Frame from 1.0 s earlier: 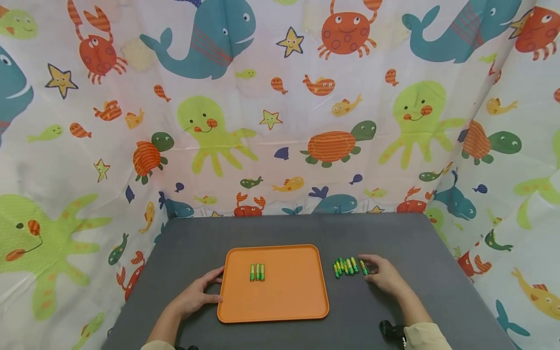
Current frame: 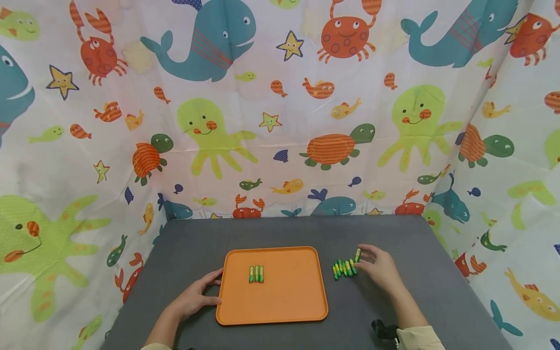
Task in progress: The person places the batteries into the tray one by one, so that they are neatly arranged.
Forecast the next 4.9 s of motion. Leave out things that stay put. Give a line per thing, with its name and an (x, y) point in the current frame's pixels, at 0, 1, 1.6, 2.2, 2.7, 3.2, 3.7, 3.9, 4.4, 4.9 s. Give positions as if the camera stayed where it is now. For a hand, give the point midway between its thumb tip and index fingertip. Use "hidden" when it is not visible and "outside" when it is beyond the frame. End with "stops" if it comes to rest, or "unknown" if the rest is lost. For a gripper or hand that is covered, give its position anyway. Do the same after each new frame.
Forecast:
green and yellow battery: (357, 256) (313, 255) (288, 254) (275, 261) (268, 272) stops
right hand: (357, 254) (312, 253) (289, 253) (275, 261) (268, 270) (265, 271) (270, 269) (275, 265) (284, 260) (303, 258)

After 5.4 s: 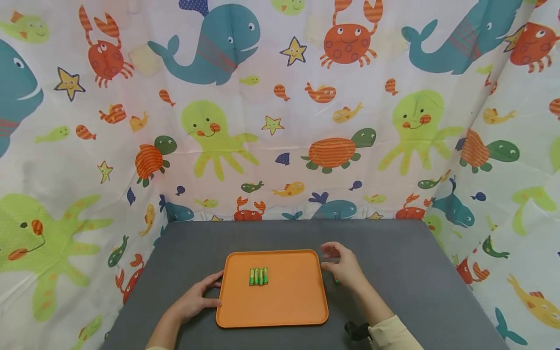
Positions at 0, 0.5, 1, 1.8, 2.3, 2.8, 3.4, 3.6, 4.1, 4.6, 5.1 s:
green and yellow battery: (353, 270) (353, 270) (353, 270) (356, 272) (358, 268) (346, 260) (325, 260) (319, 261) (310, 260) (302, 260) (294, 258)
right hand: (323, 254) (338, 258) (350, 266) (355, 272) (357, 266) (346, 259) (324, 258) (319, 259) (310, 259) (302, 259) (293, 257)

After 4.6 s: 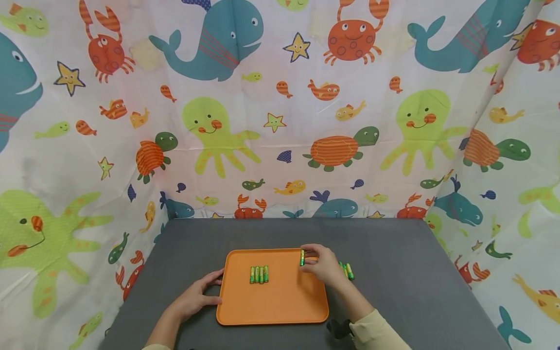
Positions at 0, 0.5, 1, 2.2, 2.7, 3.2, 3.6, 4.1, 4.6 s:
green and yellow battery: (303, 258) (295, 256) (283, 261) (270, 273) stops
right hand: (303, 257) (294, 255) (282, 260) (272, 271) (274, 269) (281, 258) (294, 252) (313, 251) (331, 255)

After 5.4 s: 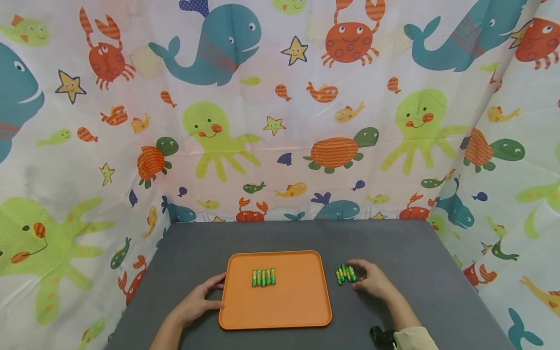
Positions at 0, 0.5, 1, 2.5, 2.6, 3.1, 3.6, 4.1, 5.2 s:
green and yellow battery: (353, 273) (355, 273) (349, 264) (295, 262) (292, 263) (281, 272) (277, 276) stops
right hand: (351, 274) (354, 272) (349, 264) (296, 261) (293, 262) (281, 271) (277, 273) (278, 273) (326, 257)

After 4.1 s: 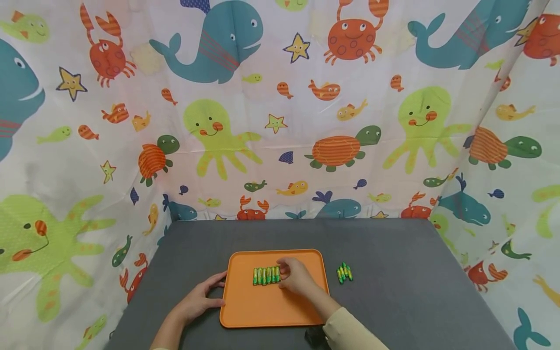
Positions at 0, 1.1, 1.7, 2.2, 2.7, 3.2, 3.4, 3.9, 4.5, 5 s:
green and yellow battery: (349, 274) (349, 274) (349, 274) (353, 275) (347, 264) (314, 260) (304, 261) (286, 272) (283, 275) (283, 275)
right hand: (279, 272) (328, 256) (349, 273) (352, 273) (347, 262) (314, 260) (304, 261) (286, 270) (284, 271) (302, 260)

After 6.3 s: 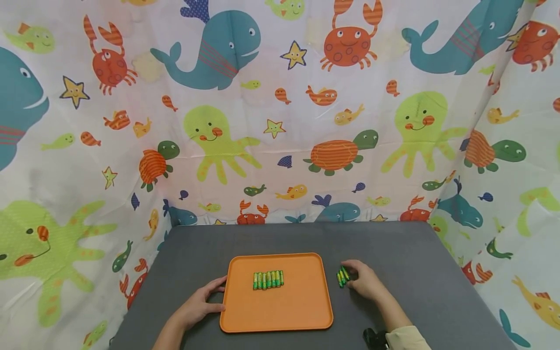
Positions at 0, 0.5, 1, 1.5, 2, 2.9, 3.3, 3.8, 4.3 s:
green and yellow battery: (346, 273) (346, 276) (346, 266) (326, 258) (303, 261) (285, 277) stops
right hand: (346, 272) (348, 274) (346, 264) (325, 258) (304, 260) (287, 273) (295, 267) (312, 261) (335, 263)

